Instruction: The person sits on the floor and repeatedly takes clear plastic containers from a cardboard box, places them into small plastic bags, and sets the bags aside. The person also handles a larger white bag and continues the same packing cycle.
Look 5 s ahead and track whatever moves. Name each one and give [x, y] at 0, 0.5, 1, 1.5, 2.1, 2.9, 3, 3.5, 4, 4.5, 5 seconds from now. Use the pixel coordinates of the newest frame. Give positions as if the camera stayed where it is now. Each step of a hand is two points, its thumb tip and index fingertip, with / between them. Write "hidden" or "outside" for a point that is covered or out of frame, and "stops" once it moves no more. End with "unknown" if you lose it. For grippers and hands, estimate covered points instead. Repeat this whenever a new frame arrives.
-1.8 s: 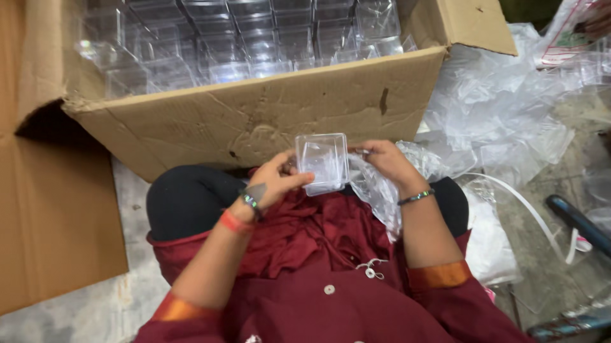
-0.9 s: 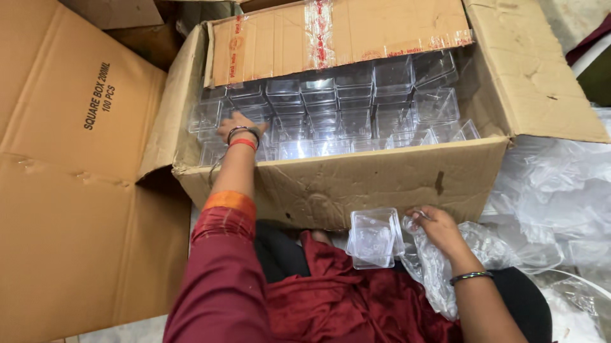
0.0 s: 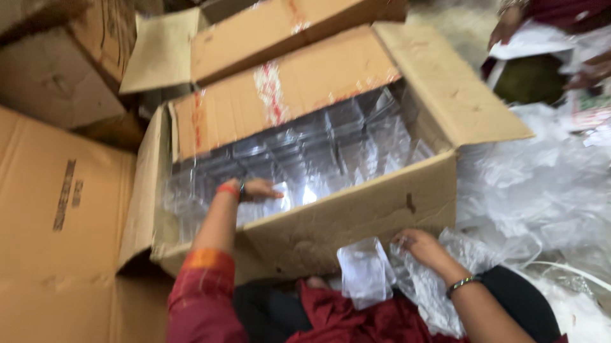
clear square plastic container: [272, 200] [302, 195] [290, 186] [350, 264] [389, 256] stops
small thin plastic bag: hidden hidden hidden hidden hidden hidden hidden [464, 331] outside outside outside
bunch of clear plastic bags: [430, 281] [451, 275] [447, 276] [458, 280] [464, 298] [469, 299] [497, 327] outside outside outside outside
left hand: [289, 196]/[282, 190] [312, 190]/[302, 182] [291, 171]/[295, 178] [318, 254]/[330, 238] [365, 238]/[338, 224] outside outside outside/[415, 291] outside/[403, 281] outside [457, 311]/[455, 303]
right hand: [407, 237]/[401, 239] [419, 234]/[414, 236] [415, 235]/[409, 237] [445, 241]/[429, 238] [439, 247]/[428, 232] [448, 287]/[445, 277] [479, 287]/[479, 279] [535, 332]/[508, 320] outside [584, 332]/[559, 320] outside

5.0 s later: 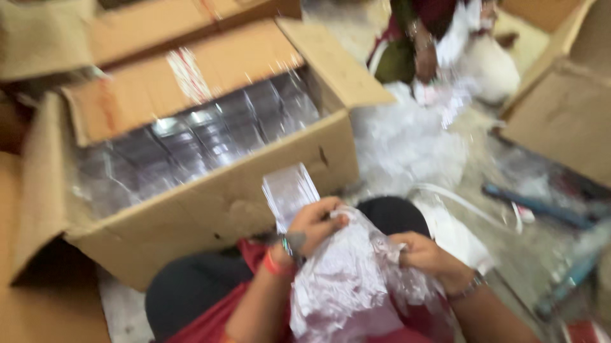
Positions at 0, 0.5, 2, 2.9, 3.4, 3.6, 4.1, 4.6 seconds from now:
small thin plastic bag: [342, 272] [356, 305] [347, 258] [344, 253] [387, 258] [390, 262] [355, 231] [323, 263]
bunch of clear plastic bags: [415, 286] [412, 303] [399, 285] [391, 234] hidden hidden hidden [384, 256]
left hand: [348, 219]/[347, 215] [357, 270]/[358, 261] [320, 255]/[321, 256] [292, 259]/[294, 252] [341, 263]/[327, 249] [344, 265]/[339, 260] [300, 248]/[299, 243] [321, 255]/[319, 248]
right hand: [395, 257]/[380, 252] [370, 269]/[357, 248] [369, 238]/[361, 238] [398, 229]/[405, 231] [394, 248]/[395, 241] [397, 248]/[395, 240] [408, 230]/[406, 219] [351, 248]/[345, 241]

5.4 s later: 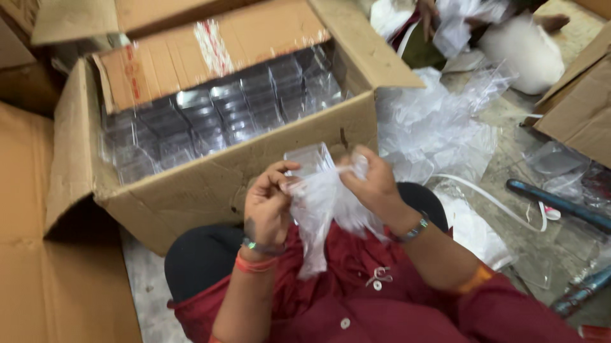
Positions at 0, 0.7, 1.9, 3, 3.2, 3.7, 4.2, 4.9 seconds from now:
clear square plastic container: [309, 164] [353, 217] [359, 208] hidden hidden hidden hidden hidden
small thin plastic bag: [320, 208] [354, 254] [360, 212] hidden hidden hidden hidden hidden
small thin plastic bag: hidden hidden hidden [299, 262] [312, 259] [355, 255] [344, 254] [350, 248]
bunch of clear plastic bags: [361, 210] [396, 199] [394, 221] [413, 242] [408, 250] hidden hidden hidden
left hand: [288, 197]/[281, 194] [317, 221]/[313, 192] [359, 228]/[346, 209] [274, 219]/[277, 220] [306, 228]/[298, 218] [322, 233]/[320, 222] [321, 236]/[319, 226] [329, 232]/[326, 224]
right hand: [342, 173]/[347, 168] [380, 248]/[368, 226] [380, 198]/[354, 182] [374, 254]/[379, 246] [403, 235]/[401, 233] [372, 227]/[371, 224] [367, 233]/[376, 234] [375, 235]/[376, 233]

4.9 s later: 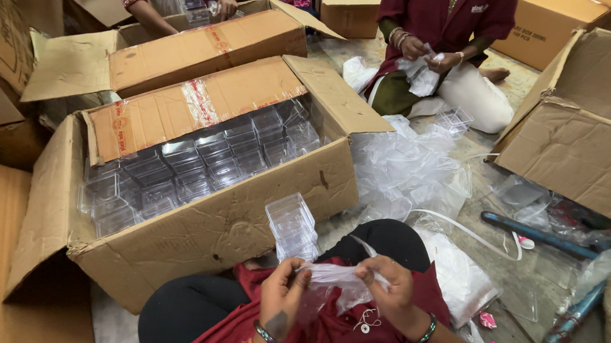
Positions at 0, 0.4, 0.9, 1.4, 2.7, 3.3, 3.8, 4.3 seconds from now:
small thin plastic bag: [334, 287] [334, 294] [334, 311] [334, 310] [340, 306] [334, 306] [318, 308] [294, 233]
left hand: [312, 271]/[309, 263] [318, 280]/[313, 276] [329, 297]/[327, 290] [313, 282]/[314, 291] [327, 286]/[325, 287] [318, 282]/[314, 286] [268, 265]/[277, 275] [264, 229]/[259, 214]
right hand: [358, 271]/[359, 269] [348, 285]/[351, 285] [342, 296]/[345, 294] [343, 287]/[339, 284] [343, 286]/[339, 287] [334, 290]/[327, 280] [325, 288]/[323, 292] [306, 210]/[301, 193]

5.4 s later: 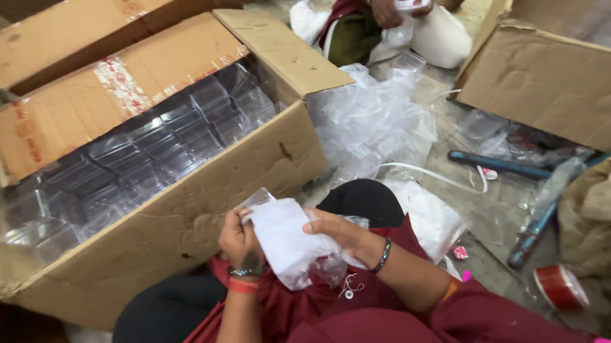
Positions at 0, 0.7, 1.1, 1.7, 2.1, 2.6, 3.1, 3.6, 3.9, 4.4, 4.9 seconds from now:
clear square plastic container: [288, 236] [333, 173] hidden hidden hidden hidden hidden hidden hidden hidden hidden
small thin plastic bag: [291, 241] [335, 177] hidden hidden hidden hidden hidden hidden hidden hidden hidden
small thin plastic bag: hidden hidden [292, 233] [307, 247] [322, 270] [312, 274] [311, 269] [316, 277] [317, 276] [316, 278] [309, 279]
bunch of clear plastic bags: [344, 252] [343, 235] [342, 222] [329, 216] [354, 230] [352, 250] stops
left hand: [247, 215]/[248, 212] [273, 235]/[254, 215] [268, 232]/[266, 245] [290, 256]/[271, 235] [308, 259]/[309, 246] [301, 261]/[282, 235] [279, 258]/[279, 240] [295, 264]/[284, 242] [307, 277]/[298, 259] [287, 264]/[284, 256] [278, 253]/[285, 255]
right hand: [308, 219]/[288, 220] [329, 159]/[327, 137] [316, 195]/[313, 207] [329, 187]/[325, 189] [350, 186]/[345, 193] [314, 255]/[311, 256] [327, 246]/[308, 236] [314, 250]/[306, 246] [319, 232]/[310, 230] [309, 244]/[309, 247] [329, 239]/[315, 267]

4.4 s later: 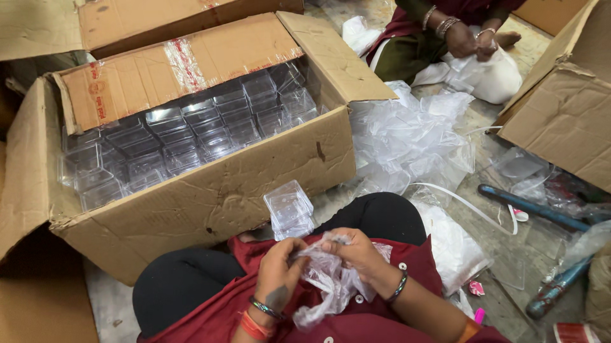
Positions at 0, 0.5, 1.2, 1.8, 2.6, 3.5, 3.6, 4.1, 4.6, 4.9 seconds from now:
clear square plastic container: [288, 204] [288, 204] [291, 212] [282, 220] [414, 145] hidden hidden hidden hidden hidden
small thin plastic bag: [329, 278] [323, 277] [294, 213] [280, 226] [411, 153] hidden hidden hidden hidden hidden
small thin plastic bag: hidden hidden hidden hidden hidden [293, 212] [293, 211] [297, 218] [275, 236] [300, 223]
bunch of clear plastic bags: [379, 255] [379, 255] [379, 255] [379, 255] hidden hidden hidden hidden [333, 243] [324, 219]
left hand: [304, 259]/[302, 251] [297, 246]/[302, 250] [266, 201]/[260, 193] [256, 222]/[256, 211] [286, 201]/[260, 183] [276, 190]/[278, 195] [272, 191]/[277, 198] [275, 194]/[278, 201] [248, 203]/[252, 209] [279, 226]/[273, 223]
right hand: [328, 245]/[327, 247] [350, 242]/[331, 268] [310, 187]/[303, 172] [302, 208]/[298, 206] [426, 121]/[429, 120] [299, 182]/[295, 189] [297, 183]/[293, 184] [297, 185]/[293, 190] [304, 223]/[309, 227] [312, 194]/[312, 187]

